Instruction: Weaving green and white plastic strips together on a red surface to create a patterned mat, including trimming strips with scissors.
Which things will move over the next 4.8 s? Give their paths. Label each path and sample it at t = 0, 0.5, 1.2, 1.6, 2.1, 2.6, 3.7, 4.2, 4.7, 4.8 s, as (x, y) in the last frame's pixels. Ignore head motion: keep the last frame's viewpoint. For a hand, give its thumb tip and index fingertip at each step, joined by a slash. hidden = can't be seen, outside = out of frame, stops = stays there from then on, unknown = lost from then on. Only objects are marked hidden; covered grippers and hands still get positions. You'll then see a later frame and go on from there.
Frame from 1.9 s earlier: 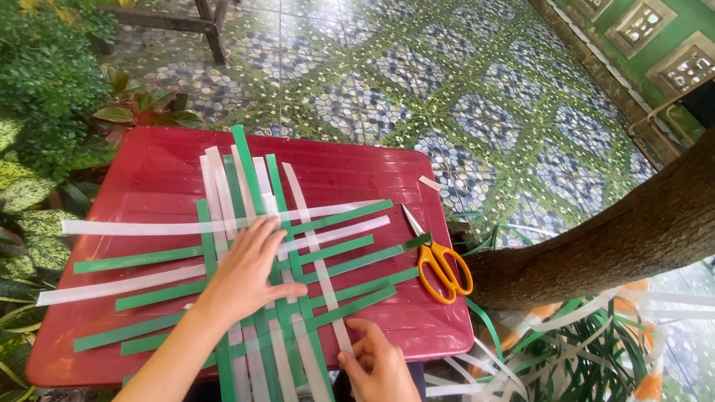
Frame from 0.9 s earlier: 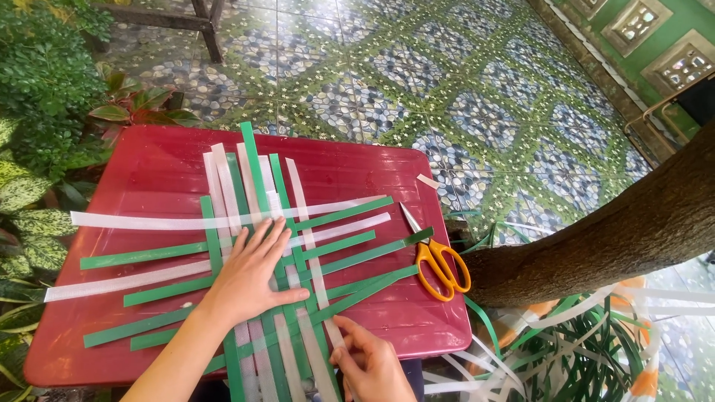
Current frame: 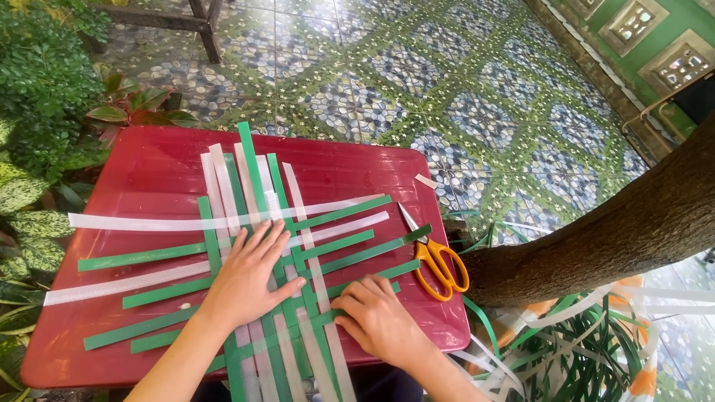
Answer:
left hand: (306, 281)/(291, 231) (305, 282)/(293, 230) (307, 281)/(293, 233) (304, 285)/(292, 238) (307, 287)/(294, 240) (307, 288)/(295, 241) (245, 283)/(262, 259) (253, 359)/(253, 279) (250, 361)/(255, 279) (249, 355)/(255, 279)
right hand: (336, 317)/(335, 307) (333, 319)/(329, 305) (325, 297)/(327, 285) (323, 260)/(313, 264) (306, 247)/(319, 236) (307, 250)/(313, 237) (334, 305)/(320, 265) (332, 324)/(311, 254) (335, 328)/(341, 311) (334, 329)/(344, 314)

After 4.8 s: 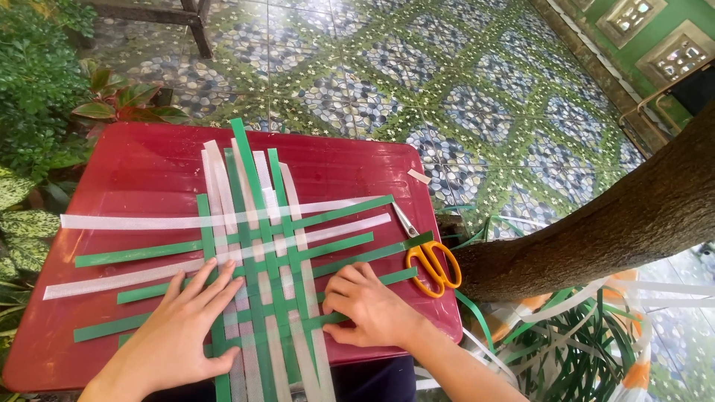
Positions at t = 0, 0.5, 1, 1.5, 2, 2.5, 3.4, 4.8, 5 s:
left hand: (239, 354)/(243, 278) (240, 347)/(244, 278) (241, 342)/(245, 277) (241, 339)/(246, 277) (278, 348)/(246, 275) (272, 325)/(249, 267) (276, 244)/(231, 203) (258, 236)/(261, 210) (226, 236)/(234, 202)
right hand: (324, 328)/(334, 313) (322, 321)/(311, 277) (317, 314)/(304, 273) (283, 371)/(270, 292) (278, 356)/(265, 298) (271, 318)/(274, 250) (263, 254)/(281, 201) (269, 240)/(274, 205) (288, 233)/(279, 212)

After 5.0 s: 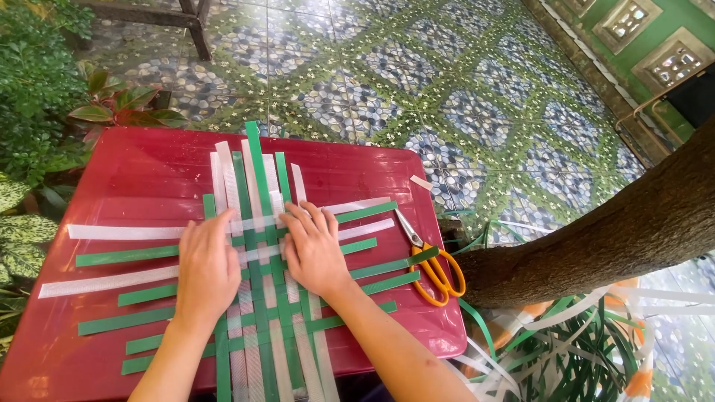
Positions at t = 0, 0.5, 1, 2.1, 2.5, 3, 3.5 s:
left hand: (226, 244)/(235, 210) (236, 245)/(241, 218) (238, 245)/(244, 215) (284, 270)/(259, 252) (285, 271)/(264, 226) (288, 269)/(260, 214) (286, 268)/(256, 216)
right hand: (289, 241)/(280, 219) (301, 243)/(294, 217) (302, 246)/(294, 207) (294, 238)/(304, 240) (288, 243)/(291, 221) (280, 248)/(290, 219) (279, 248)/(290, 227)

